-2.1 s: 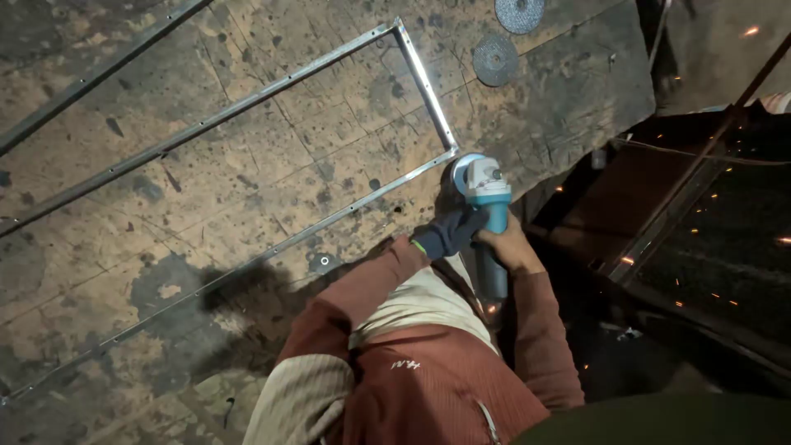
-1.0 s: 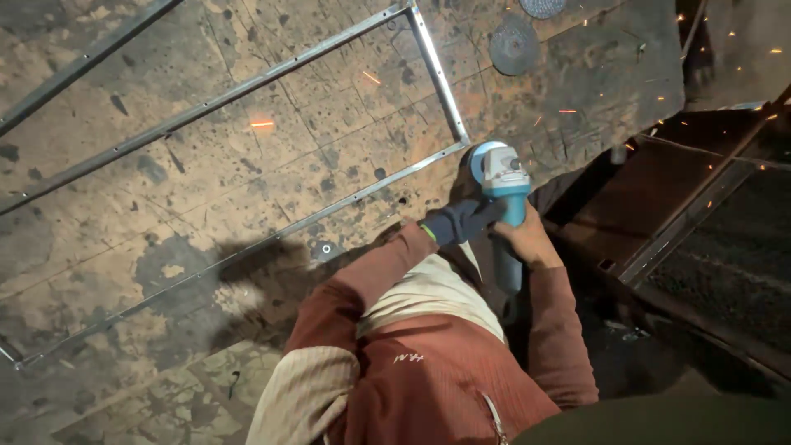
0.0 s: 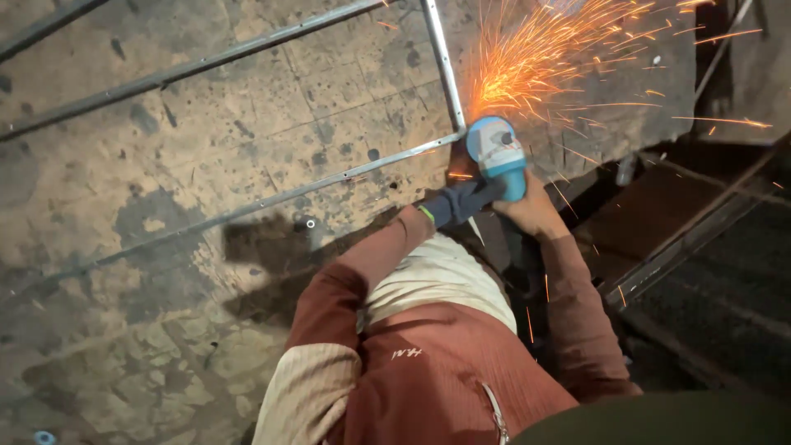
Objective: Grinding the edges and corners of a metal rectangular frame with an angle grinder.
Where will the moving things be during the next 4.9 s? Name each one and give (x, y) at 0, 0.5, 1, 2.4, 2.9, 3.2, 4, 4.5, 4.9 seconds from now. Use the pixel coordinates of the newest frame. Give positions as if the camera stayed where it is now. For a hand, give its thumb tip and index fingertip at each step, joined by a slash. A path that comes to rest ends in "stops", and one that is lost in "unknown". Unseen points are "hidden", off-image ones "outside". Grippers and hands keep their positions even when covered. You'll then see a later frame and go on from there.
blue angle grinder: (507, 176) (501, 187) (506, 180) (515, 158) (507, 158) (503, 154) (506, 148) (497, 158) (529, 129)
left hand: (500, 187)/(500, 160) (505, 201)/(498, 208) (513, 196)/(513, 191) (520, 172)/(520, 166) (515, 172)/(513, 161) (510, 165)/(514, 153) (510, 157)/(514, 154) (508, 165)/(505, 160) (533, 143)/(531, 142)
right hand: (494, 207)/(505, 173) (501, 219)/(501, 181) (508, 212)/(500, 171) (518, 191)/(519, 151) (502, 190)/(509, 138) (494, 187)/(507, 127) (492, 183)/(504, 138) (499, 190)/(497, 147) (525, 158)/(533, 124)

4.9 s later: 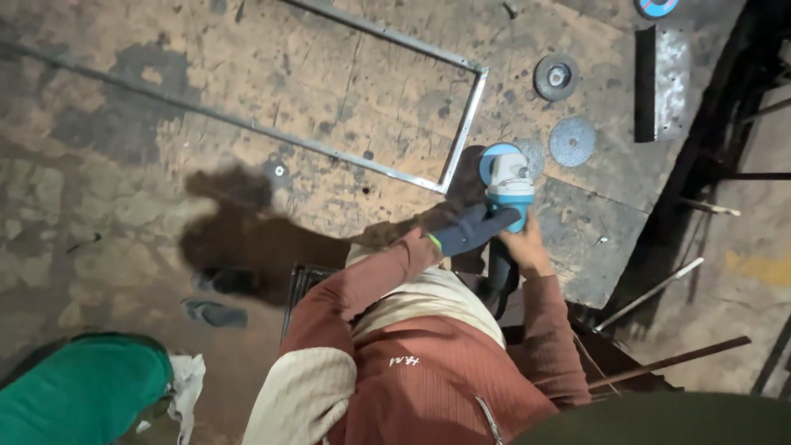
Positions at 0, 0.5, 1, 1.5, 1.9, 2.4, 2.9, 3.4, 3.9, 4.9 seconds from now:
left hand: (510, 220)/(505, 218) (529, 216)/(526, 193) (509, 230)/(495, 232) (501, 227)/(498, 224) (502, 229)/(492, 235) (502, 225)/(504, 224) (505, 228)/(495, 232) (510, 233)/(511, 226) (513, 224)/(509, 229) (507, 218)/(490, 217)
right hand: (495, 228)/(511, 206) (504, 225)/(522, 203) (489, 236)/(504, 211) (478, 233)/(489, 210) (481, 234)/(498, 210) (480, 233)/(490, 212) (486, 237)/(502, 212) (494, 236)/(499, 217) (493, 236)/(505, 204) (497, 230)/(500, 212)

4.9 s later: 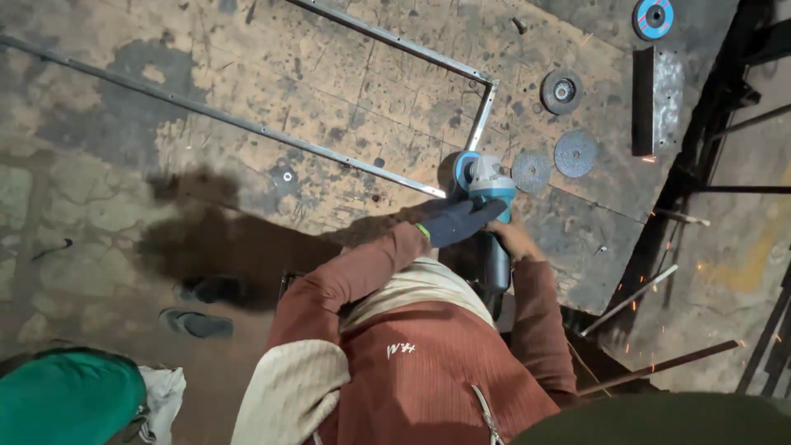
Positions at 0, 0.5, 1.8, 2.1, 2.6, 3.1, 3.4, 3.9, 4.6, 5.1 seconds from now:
blue angle grinder: (492, 205) (484, 210) (457, 194) (457, 194) (463, 201) (463, 202) (462, 201) (459, 204) (465, 205) (487, 208)
left hand: (495, 211)/(479, 212) (491, 211)/(496, 190) (459, 198)/(455, 179) (460, 204)/(464, 195) (466, 215)/(471, 214) (465, 217)/(472, 213) (464, 218)/(469, 216) (459, 220)/(462, 211) (465, 224)/(466, 205) (483, 224)/(458, 238)
right hand: (487, 224)/(489, 207) (476, 233)/(486, 215) (447, 218)/(454, 187) (446, 222)/(454, 189) (448, 227)/(451, 195) (449, 232)/(458, 199) (449, 227)/(460, 200) (449, 231)/(464, 197) (457, 234)/(465, 203) (473, 234)/(485, 212)

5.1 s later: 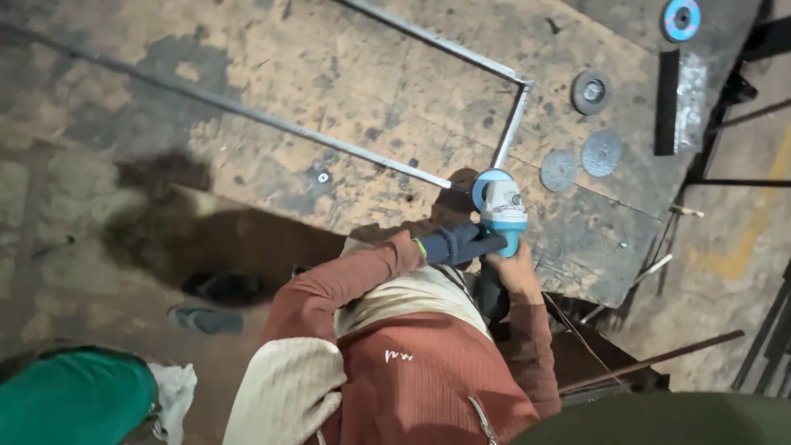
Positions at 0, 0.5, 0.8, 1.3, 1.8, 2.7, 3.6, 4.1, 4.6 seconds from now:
blue angle grinder: (503, 230) (548, 175) (542, 177) (551, 177) (539, 172) (535, 172) (530, 174) stops
left hand: (500, 245)/(474, 257) (541, 194)/(537, 191) (542, 185)/(542, 187) (553, 186)/(558, 174) (540, 182)/(543, 178) (536, 180)/(539, 182) (530, 183)/(533, 172) stops
right hand: (488, 254)/(500, 233) (528, 195)/(543, 173) (523, 197)/(537, 178) (536, 200)/(549, 178) (524, 191)/(536, 171) (516, 192)/(529, 169) (513, 194)/(529, 168) (512, 187)/(533, 159) (508, 186)/(535, 159)

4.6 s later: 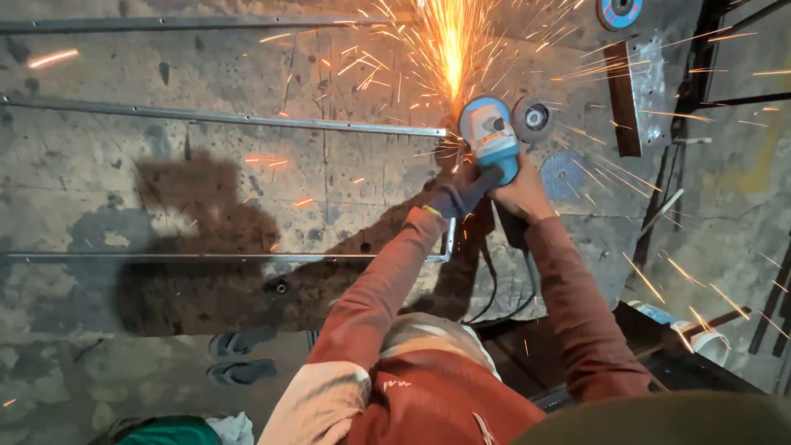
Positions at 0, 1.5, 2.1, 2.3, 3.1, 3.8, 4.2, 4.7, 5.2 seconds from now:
blue angle grinder: (499, 162) (499, 194) (502, 194) (498, 192) (498, 199) (507, 198) (506, 197) (504, 203) (507, 214)
left hand: (502, 174)/(506, 155) (506, 200)/(507, 202) (510, 202)/(514, 202) (508, 198)/(512, 200) (507, 201)/(512, 191) (513, 205)/(514, 211) (513, 202)/(520, 205) (511, 211)/(519, 201) (512, 220)/(517, 201)
right hand: (482, 186)/(503, 148) (487, 217)/(490, 194) (492, 216)/(494, 198) (490, 214)/(497, 196) (489, 216)/(488, 198) (501, 222)/(502, 202) (495, 219)/(493, 204) (497, 227)/(494, 210) (503, 239)/(510, 222)

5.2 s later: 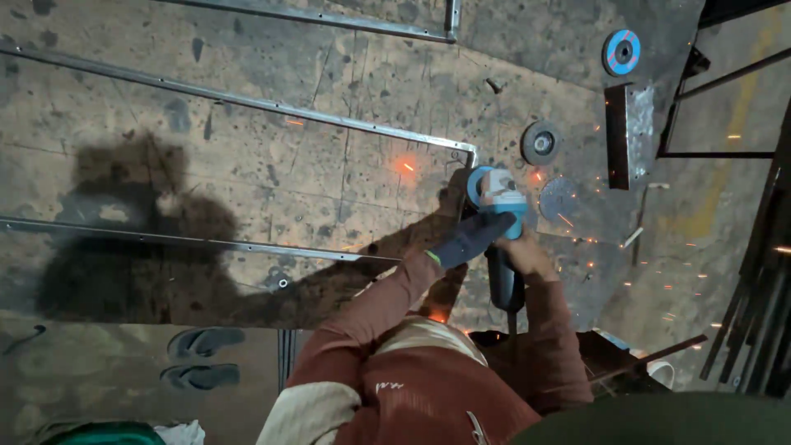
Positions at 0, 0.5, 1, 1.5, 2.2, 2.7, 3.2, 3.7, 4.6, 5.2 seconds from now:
blue angle grinder: (503, 216) (507, 210) (505, 206) (504, 201) (502, 203) (507, 193) (503, 194) (491, 232) (499, 211) (517, 179)
left hand: (509, 221)/(515, 205) (509, 213)/(516, 194) (509, 210)/(517, 198) (508, 206)/(514, 190) (504, 209)/(508, 190) (508, 198)/(512, 178) (506, 195)/(508, 165) (494, 236)/(498, 210) (505, 210)/(509, 175) (518, 183)/(514, 166)
right hand: (497, 240)/(505, 225) (495, 231)/(496, 209) (494, 228)/(494, 208) (494, 225)/(494, 207) (494, 230)/(497, 211) (497, 219)/(496, 204) (491, 218)/(495, 202) (483, 252)/(492, 236) (484, 228)/(493, 209) (496, 198)/(517, 172)

